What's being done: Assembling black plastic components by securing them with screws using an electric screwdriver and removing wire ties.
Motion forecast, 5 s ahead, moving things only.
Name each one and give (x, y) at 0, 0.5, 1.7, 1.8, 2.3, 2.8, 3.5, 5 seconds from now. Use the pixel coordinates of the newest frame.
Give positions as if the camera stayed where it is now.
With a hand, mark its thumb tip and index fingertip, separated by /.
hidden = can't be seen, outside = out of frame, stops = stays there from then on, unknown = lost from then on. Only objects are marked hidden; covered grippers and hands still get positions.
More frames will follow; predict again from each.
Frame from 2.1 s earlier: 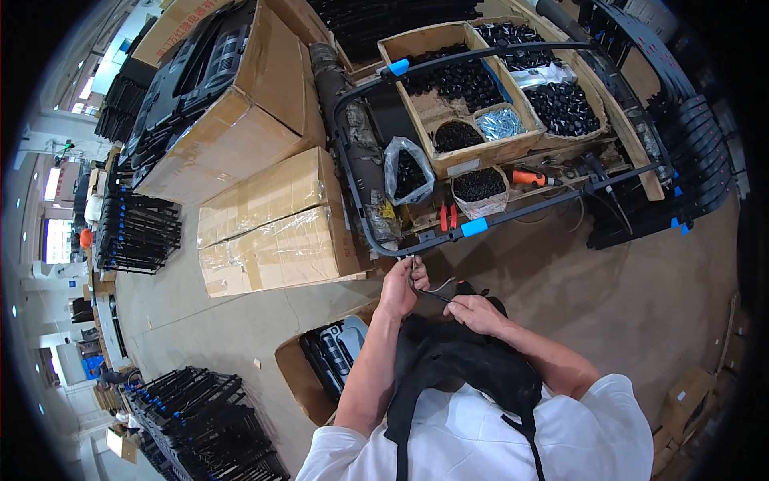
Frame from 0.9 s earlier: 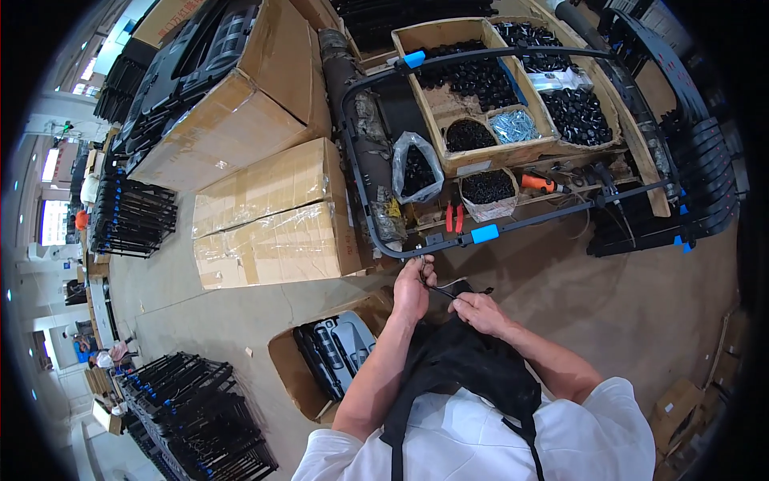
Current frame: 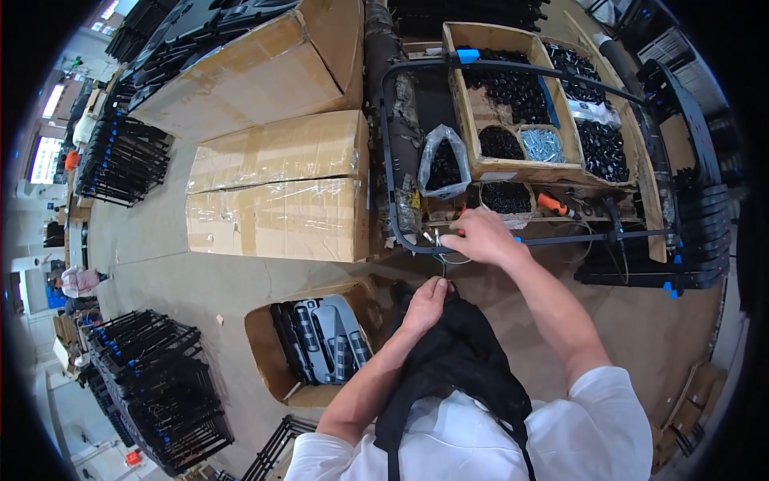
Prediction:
black cable with white connectors: (443, 266) (446, 257) (434, 215) (432, 214) (425, 211) (429, 208) (424, 205) (437, 214)
left hand: (443, 282)/(447, 291) (443, 294)/(453, 292) (436, 260)/(442, 259) (437, 262)/(442, 262) (440, 258)/(445, 259) (441, 257)/(447, 260) (439, 255)/(445, 256) (431, 257)/(436, 261)
right hand: (446, 236)/(453, 228) (444, 221)/(447, 226) (432, 181)/(437, 193) (425, 183)/(433, 190) (415, 185)/(423, 192) (440, 163)/(442, 162) (439, 156)/(438, 159) (441, 259)/(439, 252)

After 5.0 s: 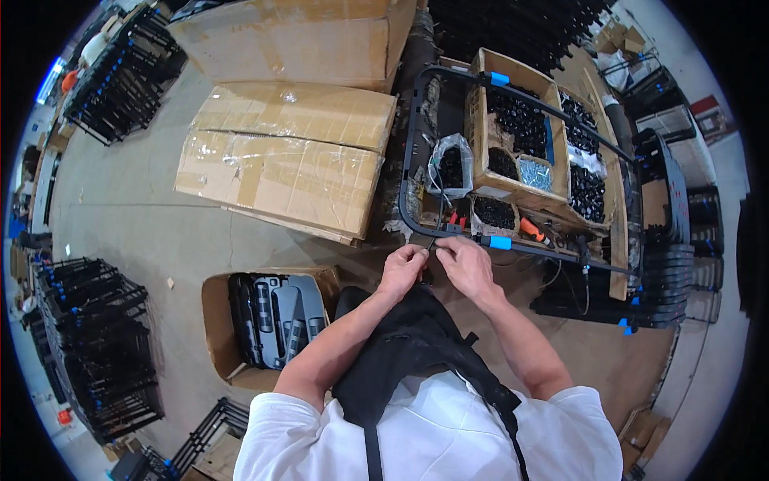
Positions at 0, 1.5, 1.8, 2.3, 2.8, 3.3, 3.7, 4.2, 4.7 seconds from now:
black cable with white connectors: (441, 213) (444, 203) (446, 201) (440, 218) (431, 217) (434, 214) (441, 206) (451, 196) (441, 206)
red-handled pliers: (458, 219) (458, 219) (458, 219) (458, 219) (458, 219) (448, 212) (452, 218) (459, 225) (451, 271)
right hand: (440, 252)/(438, 246) (434, 256)/(430, 251) (432, 255)/(430, 250) (449, 274)/(457, 264) (438, 228)/(456, 222) (431, 212)/(445, 218) (431, 203)/(431, 205) (465, 219)/(458, 224) (437, 293)/(442, 279)

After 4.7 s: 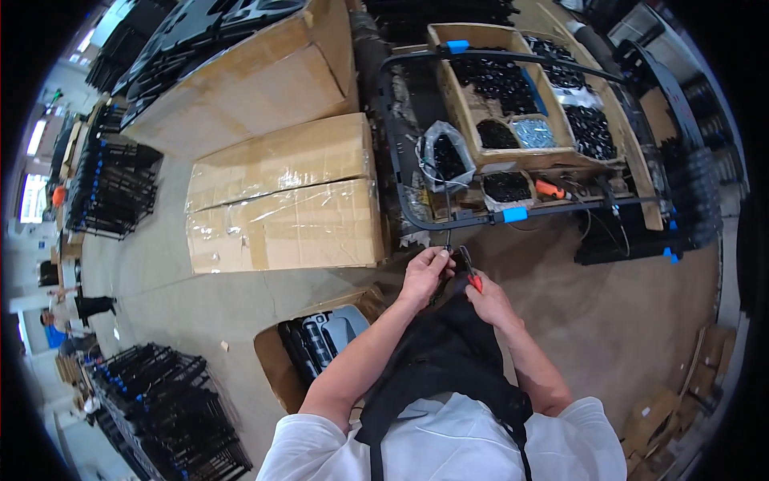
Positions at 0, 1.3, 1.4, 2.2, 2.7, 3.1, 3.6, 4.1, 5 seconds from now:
black cable with white connectors: (447, 202) (442, 174) (442, 174) (442, 174) (442, 174) (442, 174) (442, 174) (442, 174) hidden
red-handled pliers: (471, 273) (490, 288) (484, 290) (469, 277) (479, 263) (506, 258) (485, 217) stops
black plastic vented cover: hidden hidden hidden hidden hidden hidden outside (214, 3) (422, 126)
left hand: (446, 253)/(452, 255) (438, 210)/(430, 208) (446, 201)/(430, 198) (448, 197)/(435, 204) (443, 199)/(429, 207) (444, 198)/(430, 209) (417, 141)/(406, 122) (196, 32)/(200, 44) (425, 230)/(402, 209)
right hand: (471, 288)/(473, 272) (462, 300)/(465, 256) (460, 295)/(462, 252) (453, 292)/(462, 246) (458, 295)/(452, 266) (477, 290)/(471, 276) (473, 234)/(481, 226) (486, 226)/(485, 228) (441, 164)/(448, 156)

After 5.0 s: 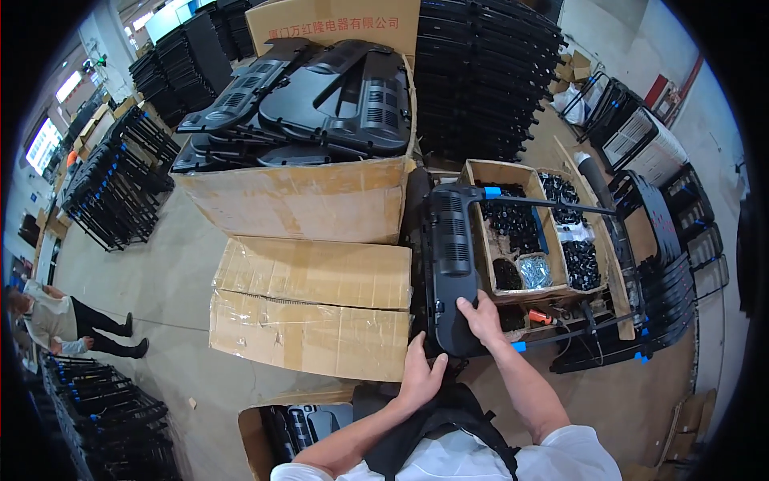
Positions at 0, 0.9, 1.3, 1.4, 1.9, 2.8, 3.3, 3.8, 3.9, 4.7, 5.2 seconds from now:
orange power screwdriver: (540, 317) (540, 317) (540, 317) (540, 317) (553, 316) (627, 339) (607, 305) (548, 302) (534, 294) (450, 235) (455, 234)
handful of small black screws: hidden hidden hidden hidden hidden (525, 303) (495, 309) (467, 313) (467, 310) hidden hidden
left hand: (443, 356)/(424, 336) (501, 326)/(507, 319) (492, 333)/(493, 332) (494, 334)/(493, 334) (515, 320)/(509, 326) (529, 289)/(530, 292) (491, 288)/(498, 293) (460, 291)/(470, 294) (457, 288)/(470, 291) (442, 330)/(439, 328) (438, 316)/(423, 318)
right hand: (461, 300)/(465, 291) (547, 371)/(540, 373) (520, 339)/(515, 341) (519, 327)/(514, 328) (544, 314)/(538, 316) (589, 348)/(594, 325) (553, 311)/(561, 282) (514, 308)/(519, 283) (509, 303)/(514, 276) (452, 258)/(451, 233) (457, 254)/(452, 228)

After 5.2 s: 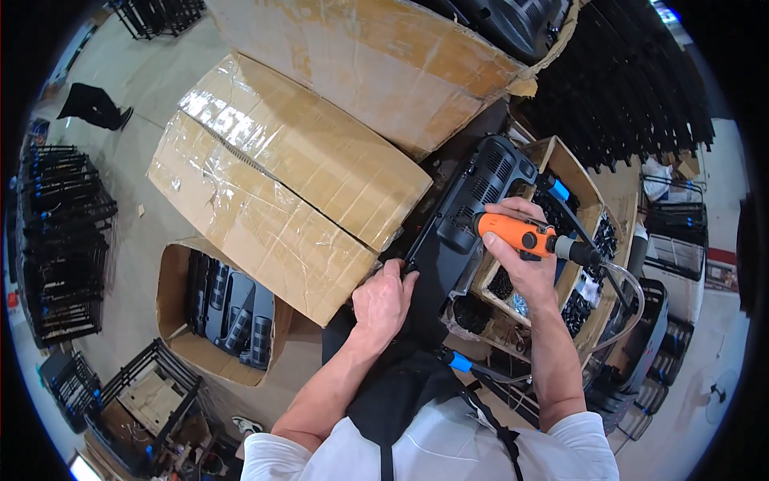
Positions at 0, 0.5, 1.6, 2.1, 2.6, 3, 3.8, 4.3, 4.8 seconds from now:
orange power screwdriver: (519, 236) (518, 231) (506, 232) (502, 229) (489, 229) (522, 336) (499, 423) (500, 428) (480, 428)
left hand: (413, 276)/(397, 265) (415, 273)/(400, 266) (425, 277)/(410, 276) (423, 276)/(409, 274) (407, 318)/(417, 320) (425, 334)/(438, 336) (427, 357)/(432, 360) (431, 370)/(438, 371) (428, 350)/(431, 359)
right hand: (489, 238)/(505, 203) (487, 234)/(503, 199) (475, 237)/(491, 202) (472, 235)/(485, 205) (463, 238)/(473, 203) (494, 334)/(523, 298) (474, 414)/(500, 391) (476, 417)/(500, 396) (456, 416)/(483, 399)

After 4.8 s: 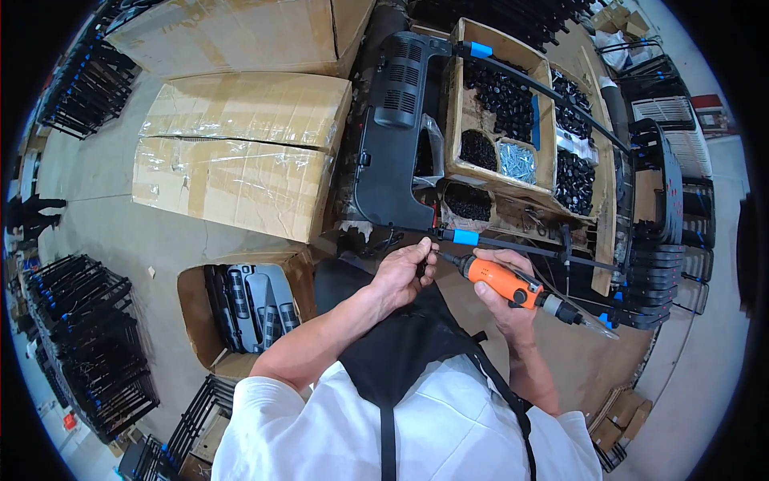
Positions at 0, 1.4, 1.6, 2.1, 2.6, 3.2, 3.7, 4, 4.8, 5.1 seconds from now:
orange power screwdriver: (506, 284) (476, 249) (472, 248) (467, 255) (439, 243) (435, 239) (435, 236) (435, 220) (410, 186) (393, 185)
handful of small black screws: (422, 267) (410, 265) (408, 264) (402, 256) (402, 265) (388, 260) (377, 256) (381, 227) (382, 219) (381, 239)
left hand: (427, 240)/(435, 249) (415, 237)/(423, 249) (411, 234)/(420, 245) (399, 227)/(412, 234) (400, 240)/(414, 247) (387, 240)/(400, 249) (377, 224)/(389, 238) (368, 194)/(384, 204) (370, 193)/(389, 194) (383, 214)/(396, 215)
right hand: (479, 287)/(497, 254) (449, 252)/(455, 230) (449, 256)/(456, 230) (438, 264)/(445, 229) (416, 249)/(419, 225) (411, 248)/(412, 224) (408, 247)/(409, 216) (403, 232)/(407, 191) (386, 198)/(391, 160) (370, 195)/(371, 167)

